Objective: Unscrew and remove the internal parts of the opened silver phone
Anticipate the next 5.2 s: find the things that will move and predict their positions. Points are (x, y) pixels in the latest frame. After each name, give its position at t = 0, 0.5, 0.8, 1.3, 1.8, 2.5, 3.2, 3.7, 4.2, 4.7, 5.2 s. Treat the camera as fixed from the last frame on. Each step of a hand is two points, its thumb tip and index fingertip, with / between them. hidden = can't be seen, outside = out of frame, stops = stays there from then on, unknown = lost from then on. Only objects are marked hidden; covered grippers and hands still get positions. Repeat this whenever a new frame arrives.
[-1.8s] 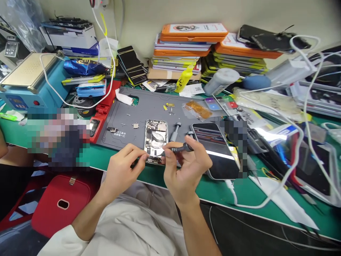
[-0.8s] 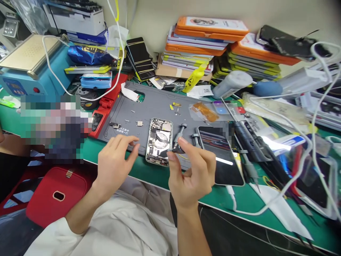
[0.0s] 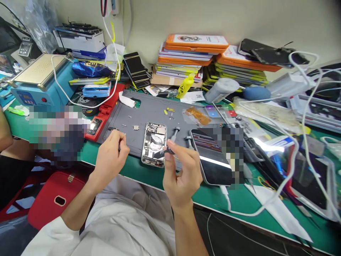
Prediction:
slim gray precision screwdriver: (167, 150) (182, 154) (176, 153) (178, 154) (175, 153) (175, 148) (156, 147) (154, 149) (153, 148) (153, 144) (174, 142)
left hand: (122, 141)/(124, 147) (148, 157)/(145, 159) (146, 158)/(149, 158) (146, 159)/(151, 159) (145, 159)/(151, 160) (139, 157)/(142, 158) (143, 162)/(145, 161) (143, 163)/(145, 162) (142, 162)/(145, 162) (131, 137)/(132, 135) (136, 134)/(136, 136)
right hand: (167, 155)/(168, 143) (168, 155)/(199, 141) (170, 158)/(194, 136) (171, 158)/(196, 139) (170, 157)/(191, 137) (164, 151)/(188, 138) (152, 152)/(157, 137) (155, 154)/(157, 143) (154, 153)/(155, 142) (155, 149)/(152, 138) (157, 147)/(148, 136)

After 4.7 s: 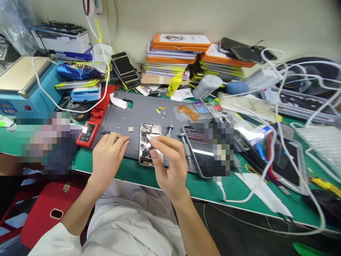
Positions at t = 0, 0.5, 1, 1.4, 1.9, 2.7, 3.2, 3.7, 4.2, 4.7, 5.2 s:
slim gray precision screwdriver: (151, 147) (172, 143) (197, 139) (182, 140) (171, 141) stops
thick gray precision screwdriver: (186, 147) (186, 147) (184, 146) (182, 144) (180, 143) (180, 161) (178, 160) (175, 160) (174, 159) (162, 158) (155, 156)
left hand: (127, 141)/(127, 139) (132, 137)/(131, 139) (126, 143)/(127, 150) (132, 145)/(124, 159) (130, 146)/(123, 158) (148, 166)/(151, 165) (150, 169)/(152, 167) (150, 172)/(151, 167) (150, 173)/(151, 166) (127, 155)/(127, 174) (128, 157)/(127, 176)
right hand: (153, 152)/(150, 142) (154, 149)/(145, 140) (181, 147)/(212, 126) (170, 136)/(169, 140) (180, 144)/(182, 145) (185, 160)/(201, 143) (179, 161)/(193, 144) (179, 160)/(188, 140) (180, 158)/(187, 137) (155, 161)/(165, 152) (152, 160)/(159, 148)

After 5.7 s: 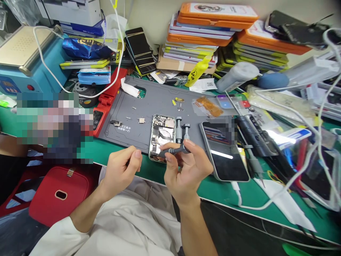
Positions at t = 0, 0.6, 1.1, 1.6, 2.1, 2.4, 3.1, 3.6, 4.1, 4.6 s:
thick gray precision screwdriver: (174, 151) (171, 153) (167, 152) (170, 155) (174, 152) (175, 149) (178, 151) (176, 150) (176, 149) (188, 152)
small black phone speaker module: (116, 124) (116, 124) (116, 124) (121, 130) (126, 137) (136, 141) (140, 146) (140, 146) (140, 146) (139, 149)
left hand: (139, 151)/(135, 170) (139, 152)/(135, 170) (141, 152)/(136, 170) (117, 130)/(121, 122) (128, 137)/(128, 136) (138, 139)/(136, 142) (127, 132)/(132, 129) (119, 128)/(122, 130) (119, 132)/(122, 129) (142, 149)/(142, 144)
right hand: (165, 155)/(182, 142) (171, 158)/(181, 150) (168, 154)/(176, 149) (165, 154)/(176, 152) (163, 155)/(179, 144) (164, 155)/(184, 141) (165, 154)/(188, 140) (164, 154)/(188, 139) (164, 155)/(188, 139) (176, 156)/(207, 144)

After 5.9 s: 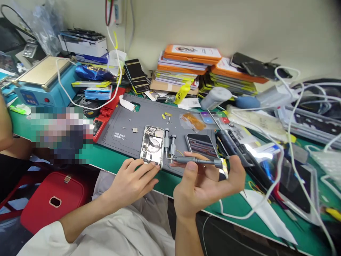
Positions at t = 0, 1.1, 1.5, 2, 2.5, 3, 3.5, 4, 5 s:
thick gray precision screwdriver: (194, 161) (180, 155) (177, 161) (178, 160) (177, 160) (178, 161) (178, 161) (178, 161) (187, 157)
left hand: (157, 178)/(161, 167) (151, 173)/(159, 167) (157, 172)/(159, 167) (158, 172)/(161, 168) (159, 173)/(160, 168) (158, 173)/(160, 167) (158, 175)/(160, 167) (158, 173)/(160, 166) (154, 169)/(160, 166)
right hand: (190, 163)/(228, 155) (177, 156)/(194, 145) (181, 160)/(187, 145) (181, 160)/(189, 144) (180, 160)/(188, 145) (181, 160)/(188, 145) (183, 160)/(190, 145) (180, 160)/(188, 144) (179, 162)/(200, 151)

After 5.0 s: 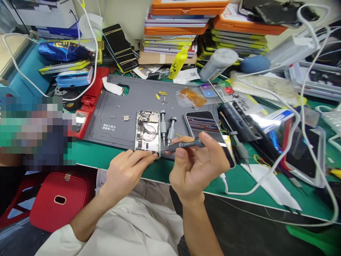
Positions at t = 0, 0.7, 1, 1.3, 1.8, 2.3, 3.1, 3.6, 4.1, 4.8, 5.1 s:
thick gray precision screwdriver: (184, 145) (177, 144) (173, 145) (174, 146) (174, 146) (176, 144) (220, 145) (240, 148) (224, 152) (242, 164) (234, 164)
left hand: (149, 159)/(156, 155) (149, 159)/(156, 156) (149, 159)/(156, 156) (150, 160)/(156, 156) (135, 157)/(143, 153) (109, 135)/(110, 137) (144, 147)/(140, 156) (149, 153)/(145, 158) stops
right hand: (176, 151)/(201, 137) (163, 151)/(183, 139) (174, 152)/(183, 141) (174, 149)/(185, 139) (165, 150)/(183, 142) (165, 150)/(187, 136) (221, 143)/(244, 122) (240, 143)/(265, 121) (227, 147)/(240, 127) (251, 157)/(269, 135) (244, 156)/(254, 136)

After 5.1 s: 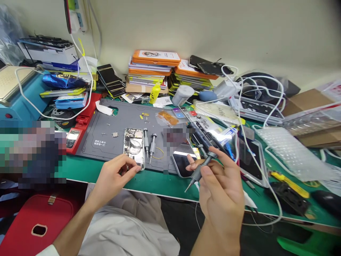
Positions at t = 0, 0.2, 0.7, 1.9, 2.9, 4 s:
thick gray precision screwdriver: (200, 171) (203, 172) (216, 157) (215, 161) (210, 155) (192, 152)
left hand: (138, 166)/(135, 171) (137, 166)/(135, 171) (145, 178)/(143, 182) (173, 190)/(167, 192) (158, 184)/(156, 191) (130, 163)/(127, 169)
right hand: (204, 164)/(209, 149) (206, 164)/(210, 148) (218, 149)/(221, 136) (217, 152)/(216, 139) (215, 145)/(221, 133) (196, 144)/(206, 131)

